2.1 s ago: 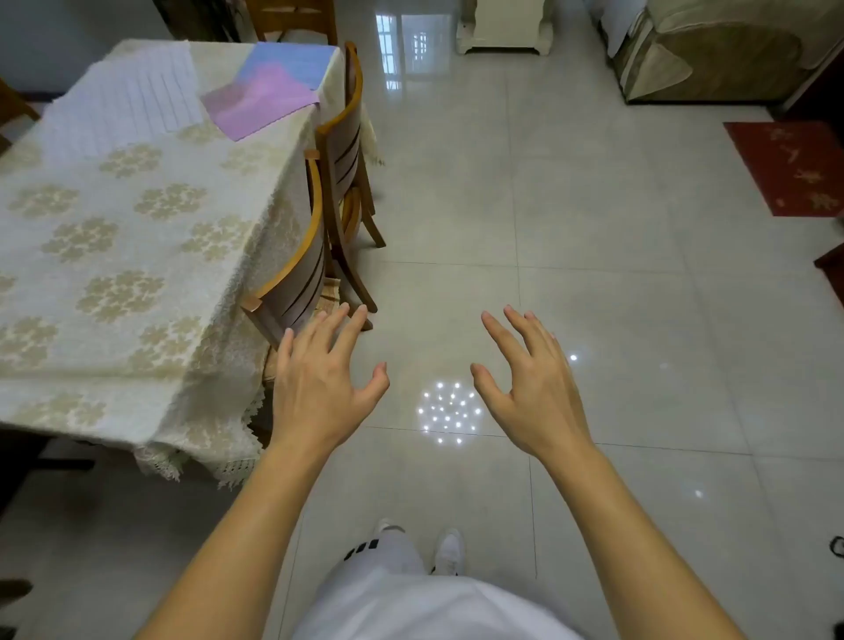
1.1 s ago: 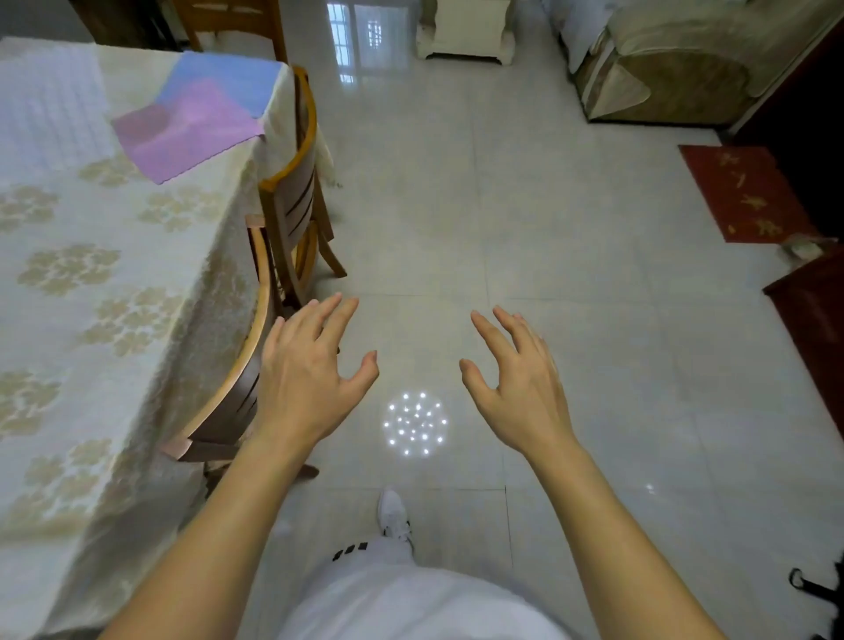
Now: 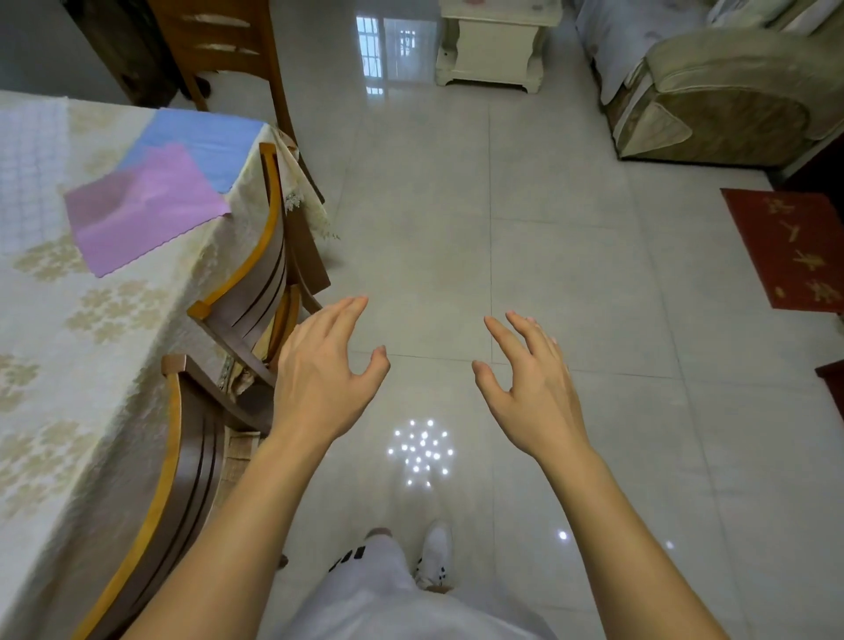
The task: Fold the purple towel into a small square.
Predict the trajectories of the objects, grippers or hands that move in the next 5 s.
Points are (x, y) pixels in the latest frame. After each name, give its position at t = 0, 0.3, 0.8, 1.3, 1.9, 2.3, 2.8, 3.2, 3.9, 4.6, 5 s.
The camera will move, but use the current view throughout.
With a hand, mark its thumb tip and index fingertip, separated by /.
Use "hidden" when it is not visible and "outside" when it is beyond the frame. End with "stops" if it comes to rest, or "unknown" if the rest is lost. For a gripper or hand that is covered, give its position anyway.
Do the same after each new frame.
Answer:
left hand: (379, 345)/(362, 297) (380, 305)/(363, 259) (357, 219)/(343, 179) (358, 154)/(348, 124) (414, 76)/(395, 61) (387, 69)/(364, 58) (286, 87)/(256, 81) (205, 73)/(175, 79) (166, 73)/(131, 84) (164, 68)/(127, 79) (152, 84)/(119, 102)
right hand: (480, 363)/(492, 318) (474, 318)/(483, 279) (431, 207)/(442, 180) (418, 144)/(430, 124) (459, 62)/(462, 50) (426, 60)/(421, 44) (320, 70)/(308, 62) (238, 51)/(226, 46) (179, 49)/(162, 49) (149, 50)/(127, 60) (136, 56)/(109, 62)

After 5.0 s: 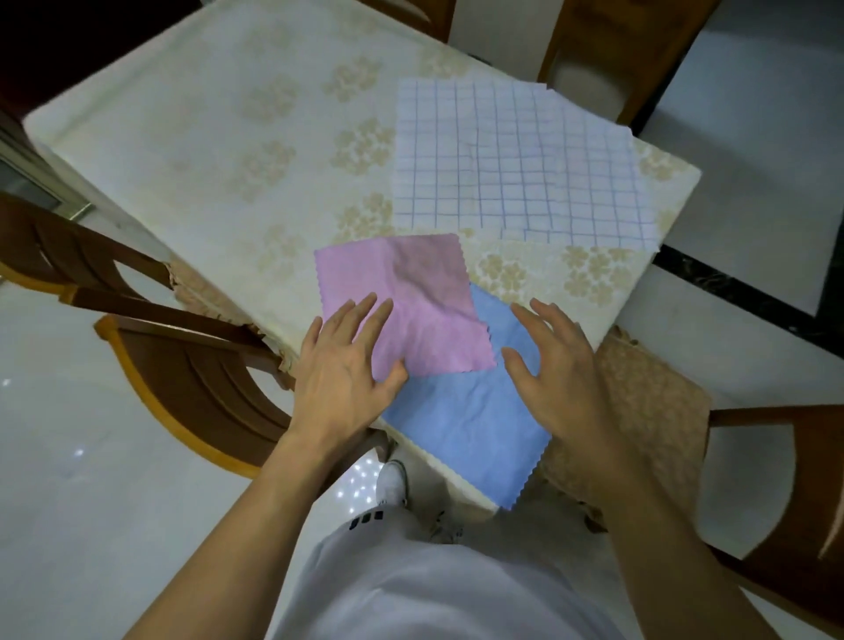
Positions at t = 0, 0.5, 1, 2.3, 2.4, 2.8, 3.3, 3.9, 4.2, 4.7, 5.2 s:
purple towel: (405, 305) (405, 305) (405, 305) (398, 309) (399, 309) (402, 317) (438, 383) (441, 377) (437, 370) stops
left hand: (398, 360)/(383, 308) (361, 335)/(341, 286) (363, 399)/(358, 372) (347, 389)/(344, 372) (346, 392)/(342, 372) (345, 380)/(336, 368) (389, 475)/(373, 464) (375, 428)/(364, 420) (361, 375)/(355, 373) (355, 346)/(349, 341) (353, 340)/(350, 332)
right hand: (509, 351)/(517, 310) (496, 334)/(503, 298) (457, 379)/(451, 368) (471, 354)/(468, 361) (472, 357)/(469, 362) (482, 360)/(481, 375) (546, 418)/(550, 434) (545, 384)/(542, 386) (519, 344)/(515, 343) (494, 307)/(491, 314) (492, 312)/(491, 312)

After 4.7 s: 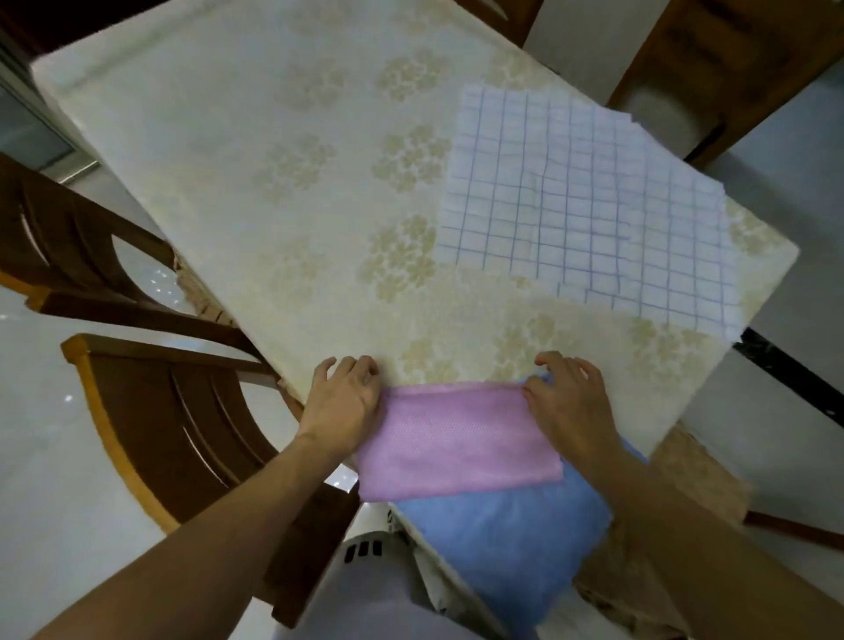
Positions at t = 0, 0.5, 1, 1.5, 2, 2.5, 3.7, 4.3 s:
purple towel: (458, 442) (455, 433) (453, 422) (455, 425) (453, 422) (454, 416) (446, 440) (446, 433)
left hand: (371, 406)/(365, 398) (369, 395)/(367, 384) (364, 372)/(364, 363) (419, 423)/(409, 389) (428, 441)/(407, 391) (439, 422)/(420, 374) (351, 450)/(316, 438) (356, 443)/(338, 440)
right hand: (544, 387)/(540, 395) (538, 388)/(537, 389) (543, 386)/(540, 384) (508, 420)/(498, 397) (470, 452)/(487, 402) (465, 428)/(489, 382) (383, 394)/(363, 391) (375, 397)/(359, 385)

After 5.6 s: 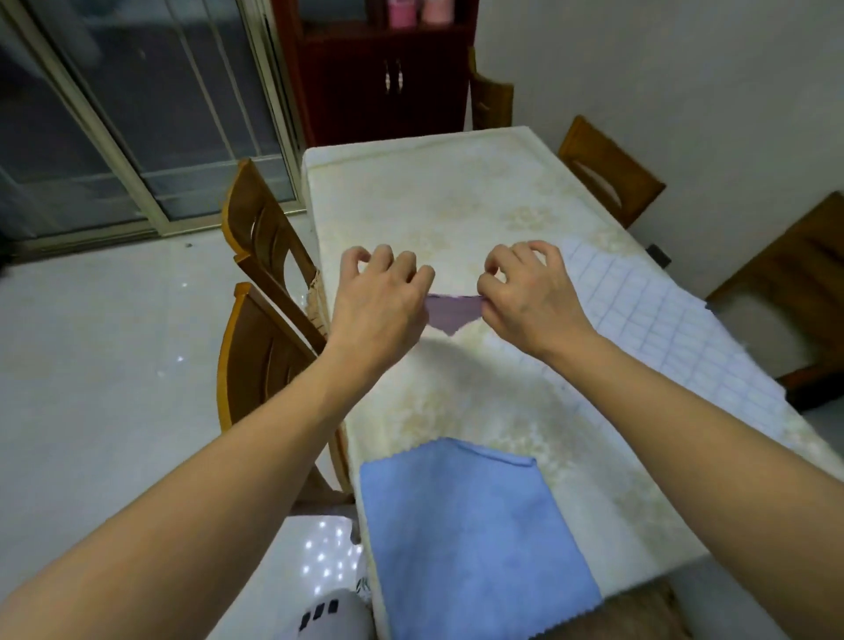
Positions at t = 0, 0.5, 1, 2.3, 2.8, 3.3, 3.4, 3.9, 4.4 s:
purple towel: (452, 313) (456, 500) (450, 498) (452, 469) (455, 464) stops
left hand: (418, 295)/(413, 283) (388, 585)/(398, 569) (396, 540)/(389, 531) (415, 425)/(417, 416) (415, 417)/(417, 412) (417, 416)/(416, 410) (415, 419)/(416, 411) (438, 436)/(434, 409) (450, 466)/(435, 425)
right hand: (496, 292)/(498, 288) (494, 563)/(500, 567) (496, 529)/(499, 533) (493, 438)/(491, 435) (493, 426)/(491, 429) (495, 426)/(491, 426) (497, 424)/(491, 422) (490, 427)/(488, 416) (457, 463)/(477, 427)

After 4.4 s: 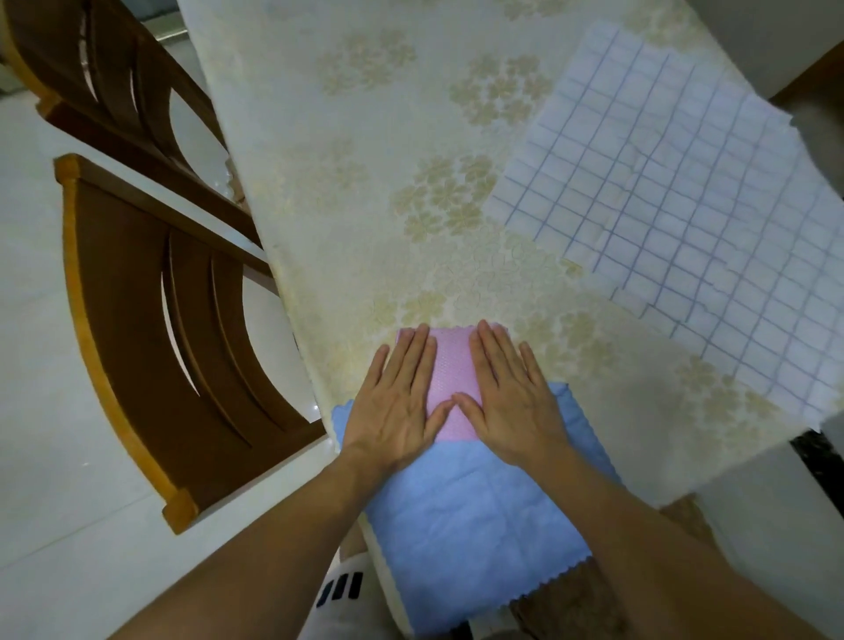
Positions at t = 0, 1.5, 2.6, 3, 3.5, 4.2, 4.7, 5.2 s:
purple towel: (452, 383) (459, 383) (503, 409) (529, 479) (367, 612) outside outside outside
left hand: (450, 396)/(423, 341) (417, 368)/(409, 366) (441, 346)/(449, 380) (448, 427)/(458, 456) (268, 607)/(284, 608) outside outside outside
right hand: (458, 388)/(481, 336) (490, 365)/(506, 377) (559, 376)/(562, 402) (602, 445)/(586, 485) (426, 523)/(443, 582) outside outside outside

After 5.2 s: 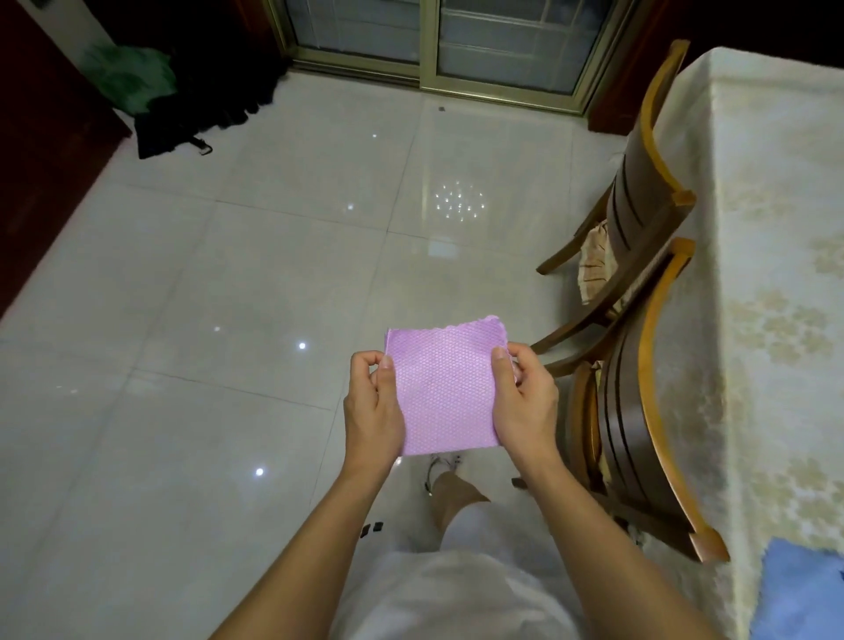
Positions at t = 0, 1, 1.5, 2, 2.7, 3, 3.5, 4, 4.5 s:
purple towel: (446, 388) (477, 153) (468, 69) (527, 20) outside outside outside (781, 20) (791, 72)
left hand: (385, 360)/(392, 373) (435, 129)/(441, 140) (434, 45)/(438, 56) outside/(503, 5) outside outside outside outside/(790, 1) (812, 45)/(799, 49)
right hand: (495, 351)/(487, 360) (518, 138)/(512, 146) (508, 59)/(502, 70) (566, 14)/(555, 28) outside outside outside (813, 31)/(797, 48) (817, 91)/(798, 104)

